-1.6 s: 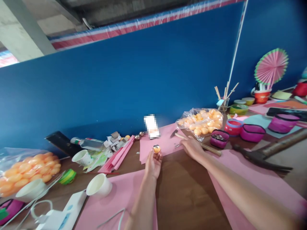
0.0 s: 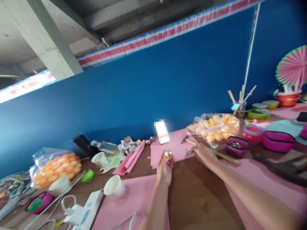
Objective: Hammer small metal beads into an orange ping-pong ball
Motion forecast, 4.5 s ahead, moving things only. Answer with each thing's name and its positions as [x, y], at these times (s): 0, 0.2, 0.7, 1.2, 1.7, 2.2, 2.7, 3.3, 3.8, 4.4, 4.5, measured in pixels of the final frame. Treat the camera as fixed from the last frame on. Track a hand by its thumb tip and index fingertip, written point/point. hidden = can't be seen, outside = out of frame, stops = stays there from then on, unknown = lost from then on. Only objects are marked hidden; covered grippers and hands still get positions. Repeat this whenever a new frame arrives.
orange ping-pong ball with metal studs: [168, 155] [168, 156] [170, 156] [168, 156] [166, 156] [161, 157] stops
small hammer with light wooden handle: [209, 150] [209, 150] [209, 150] [209, 150] [209, 148] [189, 159] stops
left hand: [166, 156]/[164, 150] [166, 157]/[164, 151] [168, 157]/[166, 151] [166, 156]/[165, 151] [162, 155]/[163, 152] [158, 155]/[160, 156] stops
right hand: [194, 152]/[192, 153] [196, 151]/[193, 153] [193, 151]/[193, 153] [196, 148]/[191, 142] [204, 146]/[202, 146] [184, 158]/[184, 158] stops

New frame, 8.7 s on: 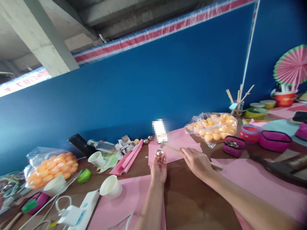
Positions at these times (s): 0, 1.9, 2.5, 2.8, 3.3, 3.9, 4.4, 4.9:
orange ping-pong ball with metal studs: [160, 154] [165, 156] [167, 154] [168, 154] [169, 154] [172, 156] stops
small hammer with light wooden handle: [189, 155] [205, 150] stops
left hand: [157, 154]/[158, 152] [162, 154]/[163, 151] [166, 155]/[164, 150] [168, 156]/[164, 150] [169, 156]/[166, 151] [173, 157]/[170, 151] stops

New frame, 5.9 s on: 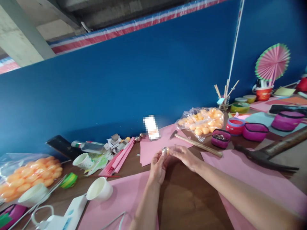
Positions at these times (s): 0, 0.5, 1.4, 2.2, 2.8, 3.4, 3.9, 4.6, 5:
orange ping-pong ball with metal studs: [166, 151] [166, 152] [166, 152] [166, 152] [166, 152] [166, 152] [166, 152] [165, 153] [157, 151]
left hand: [164, 153]/[164, 149] [165, 154]/[164, 149] [165, 154]/[166, 150] [166, 153]/[166, 149] [165, 154]/[163, 147] [166, 154]/[163, 146] [166, 154]/[163, 146] [164, 153]/[162, 147] [154, 151]/[154, 147]
right hand: [172, 151]/[169, 154] [172, 152]/[167, 152] [172, 153]/[169, 155] [172, 153]/[169, 154] [173, 152]/[170, 154] [172, 152]/[173, 154] [172, 152]/[172, 153] [171, 150]/[171, 150] [192, 140]/[188, 139]

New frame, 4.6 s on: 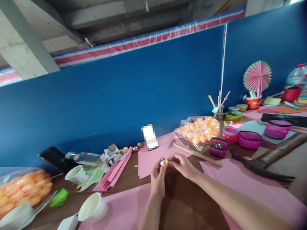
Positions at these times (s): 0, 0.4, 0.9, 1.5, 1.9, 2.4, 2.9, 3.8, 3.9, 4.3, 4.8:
orange ping-pong ball with metal studs: [164, 163] [156, 161] [150, 161] [150, 162] [149, 162] [151, 162] [151, 166] [156, 166] [158, 165] [160, 163] [161, 163]
small hammer with light wooden handle: [193, 153] [195, 153] [178, 162] [178, 163] [178, 163] [179, 161] [196, 153] stops
left hand: [163, 163]/[161, 156] [152, 161]/[152, 157] [147, 161]/[149, 161] [146, 161]/[149, 161] [147, 161]/[149, 161] [147, 162]/[150, 161] [146, 161]/[152, 159] [153, 162]/[156, 159] [154, 162]/[157, 158] [158, 163]/[157, 157] [158, 163]/[156, 157]
right hand: [170, 160]/[170, 160] [190, 149]/[187, 148] [173, 160]/[169, 156] [172, 162]/[168, 157] [172, 162]/[168, 157] [173, 159]/[170, 155] [190, 149]/[185, 146] [191, 149]/[187, 147] [189, 149]/[185, 145] [180, 154]/[179, 155] [181, 153]/[178, 151]

